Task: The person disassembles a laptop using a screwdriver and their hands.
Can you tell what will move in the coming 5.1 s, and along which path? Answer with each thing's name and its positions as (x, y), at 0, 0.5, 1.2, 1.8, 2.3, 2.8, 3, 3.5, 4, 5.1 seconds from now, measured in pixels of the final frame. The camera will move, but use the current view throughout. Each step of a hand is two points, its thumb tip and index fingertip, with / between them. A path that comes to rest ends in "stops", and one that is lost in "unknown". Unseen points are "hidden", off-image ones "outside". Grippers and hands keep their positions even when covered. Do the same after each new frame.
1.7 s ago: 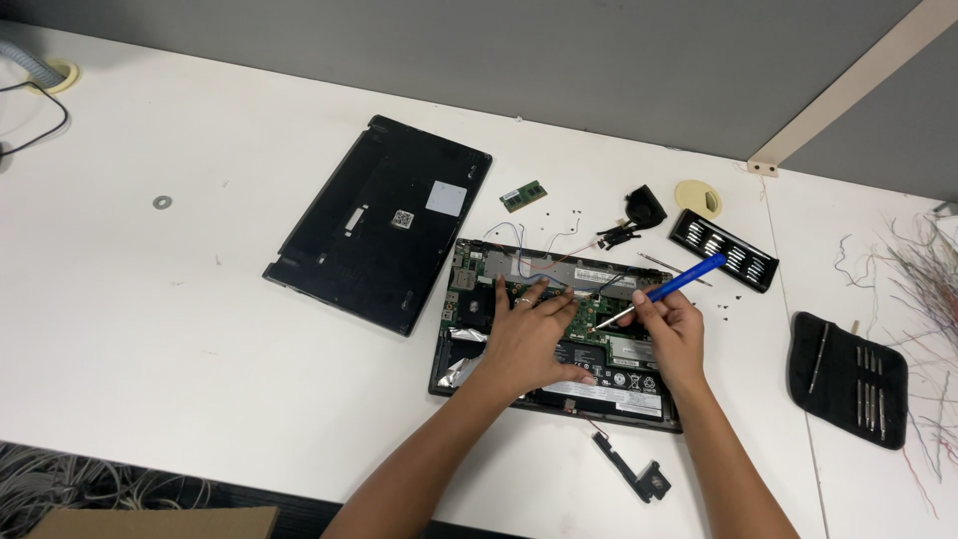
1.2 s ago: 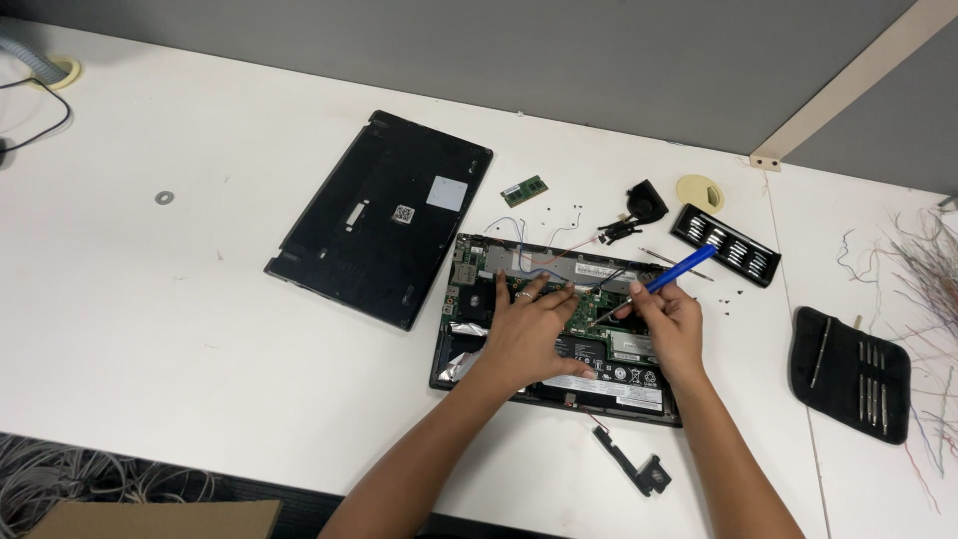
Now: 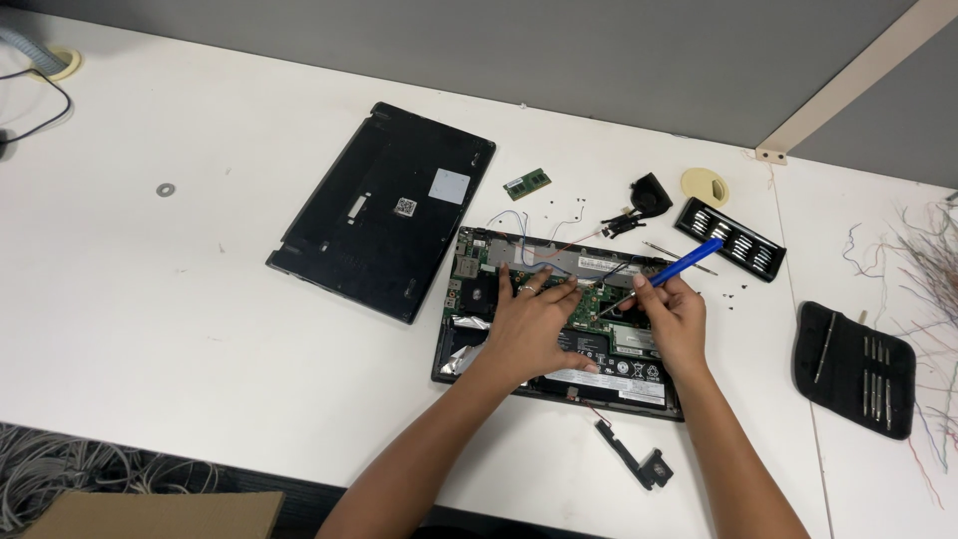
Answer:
left hand: (591, 381)/(573, 294) (590, 380)/(573, 295) (592, 380)/(575, 293) (592, 380)/(574, 293) (592, 381)/(575, 292) (593, 381)/(575, 292) (592, 380)/(575, 291) (596, 372)/(580, 294) (599, 368)/(576, 293) (608, 334)/(598, 310)

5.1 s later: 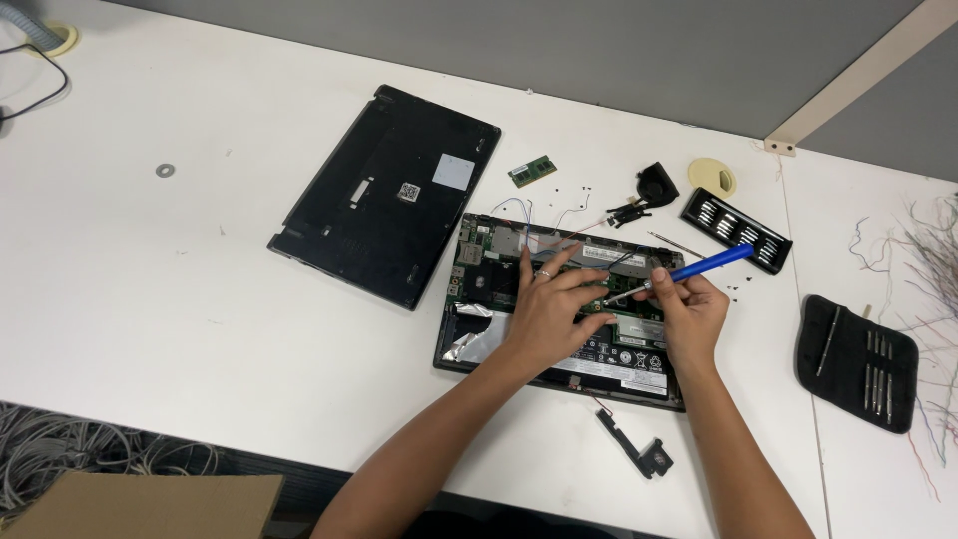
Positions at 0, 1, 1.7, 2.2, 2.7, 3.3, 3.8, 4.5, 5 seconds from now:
blue-handled screwdriver: (681, 274) (696, 281) (695, 284) (700, 282) (774, 318) (765, 376) (770, 379) (764, 379) (755, 374)
left hand: (613, 324)/(603, 300) (605, 314)/(599, 309) (606, 310)/(598, 308) (608, 316)/(598, 294) (622, 382)/(624, 344) (628, 395)/(644, 377) stops
right hand: (657, 272)/(652, 278) (671, 282)/(663, 279) (661, 285)/(661, 281) (661, 284)/(668, 280) (732, 315)/(727, 313) (728, 365)/(728, 363) (730, 367)/(731, 364) (721, 367)/(723, 366) (711, 363)/(717, 362)

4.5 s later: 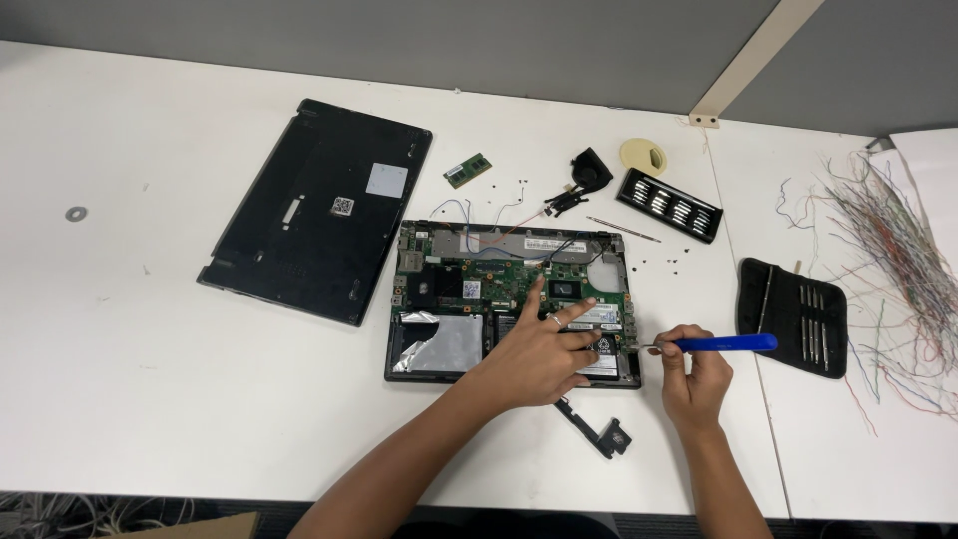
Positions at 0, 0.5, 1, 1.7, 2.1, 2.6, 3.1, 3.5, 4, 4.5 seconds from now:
blue-handled screwdriver: (704, 344) (696, 341) (692, 339) (669, 323) (676, 323) (676, 322) (677, 323) (677, 327) (678, 318) (659, 313)
left hand: (581, 385)/(590, 362) (581, 385)/(593, 362) (583, 384)/(593, 361) (673, 348)/(681, 297) (682, 320)/(724, 306) (671, 316)/(727, 305) (677, 317)/(725, 310) (668, 316)/(726, 318) (681, 322)/(693, 301) (680, 317)/(710, 301)
right hand: (664, 339)/(666, 337) (655, 336)/(661, 334) (652, 336)/(657, 333) (639, 331)/(652, 331) (651, 342)/(656, 334) (649, 340)/(653, 324) (653, 343)/(650, 332) (653, 335)/(658, 319) (641, 328)/(662, 297) (651, 332)/(652, 320)

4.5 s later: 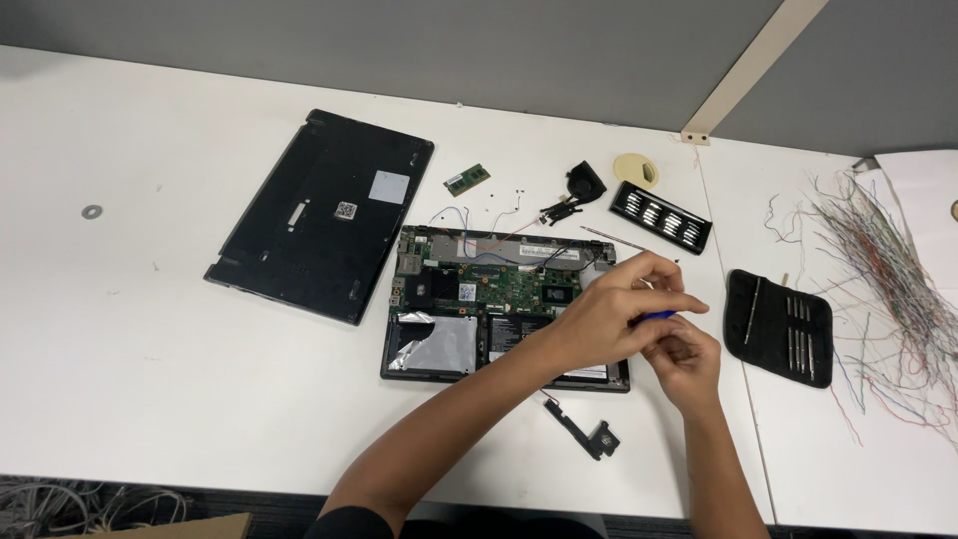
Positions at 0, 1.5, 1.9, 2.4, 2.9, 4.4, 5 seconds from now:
blue-handled screwdriver: (653, 320) (669, 330) (667, 327) (664, 322) (661, 317) (579, 158) (500, 143)
left hand: (671, 323)/(700, 307) (658, 332)/(699, 329) (667, 343)/(702, 336) (664, 355)/(688, 348) (652, 315)/(708, 303) (573, 335)/(572, 313) (558, 332)/(567, 312)
right hand: (645, 340)/(646, 329) (650, 338)/(648, 332) (652, 343)/(647, 340) (646, 340)/(649, 330) (636, 336)/(650, 319) (542, 168)/(558, 161) (485, 176)/(493, 161)

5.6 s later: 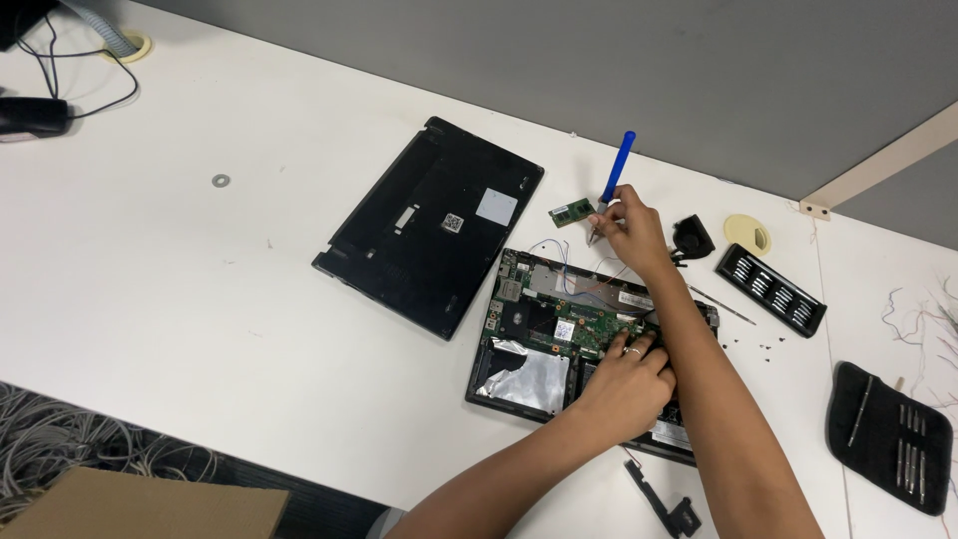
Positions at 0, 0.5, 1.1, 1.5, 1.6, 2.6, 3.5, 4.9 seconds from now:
blue-handled screwdriver: (611, 186) (617, 184) (735, 274) (729, 301) (730, 302) (796, 368) (804, 372) (820, 430)
left hand: (650, 391)/(659, 373) (648, 390)/(660, 372) (640, 323)/(627, 296) (653, 343)/(650, 324) (648, 339)/(649, 326) (668, 346)/(670, 343) (671, 343)/(681, 336) (687, 442)/(686, 421)
right hand: (593, 216)/(607, 201) (597, 212)/(608, 201) (688, 289)/(709, 279) (680, 318)/(698, 308) (681, 319)/(698, 309) (722, 348)/(750, 349) (725, 348)/(758, 348) (755, 422)/(775, 415)

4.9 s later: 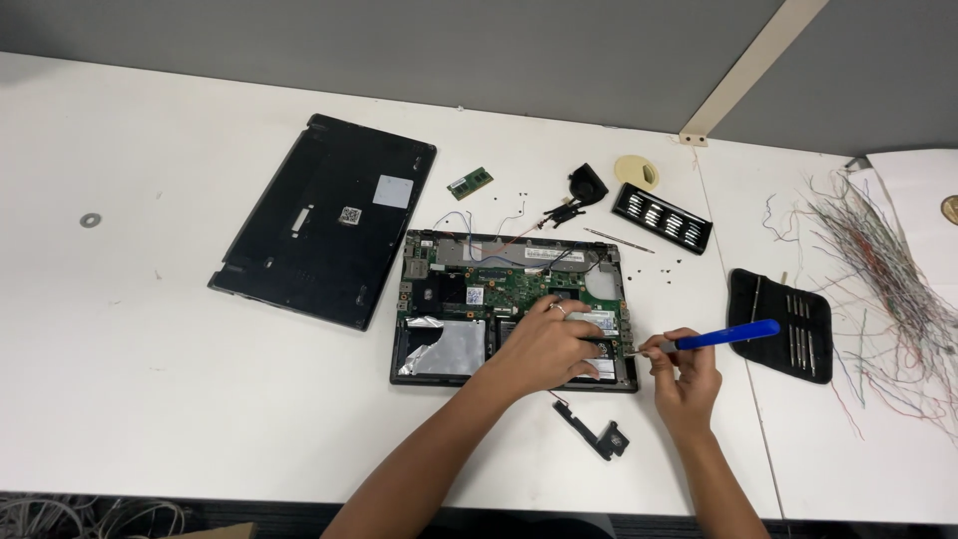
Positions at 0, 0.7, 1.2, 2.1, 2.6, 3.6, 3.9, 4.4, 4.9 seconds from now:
blue-handled screwdriver: (704, 340) (683, 342) (679, 342) (671, 342) (673, 334) (672, 334) (670, 337) (665, 345) (675, 336)
left hand: (596, 378)/(594, 360) (595, 383)/(596, 361) (597, 382)/(597, 361) (652, 350)/(660, 311) (687, 338)/(720, 322) (650, 339)/(709, 324) (667, 337)/(709, 329) (677, 350)/(710, 338) (676, 337)/(712, 332)
right hand: (653, 346)/(668, 336) (643, 346)/(655, 340) (640, 347)/(654, 342) (640, 350)/(649, 336) (641, 358)/(646, 351) (646, 351)/(652, 339) (636, 349)/(644, 332) (646, 348)/(650, 326) (649, 346)/(651, 336)

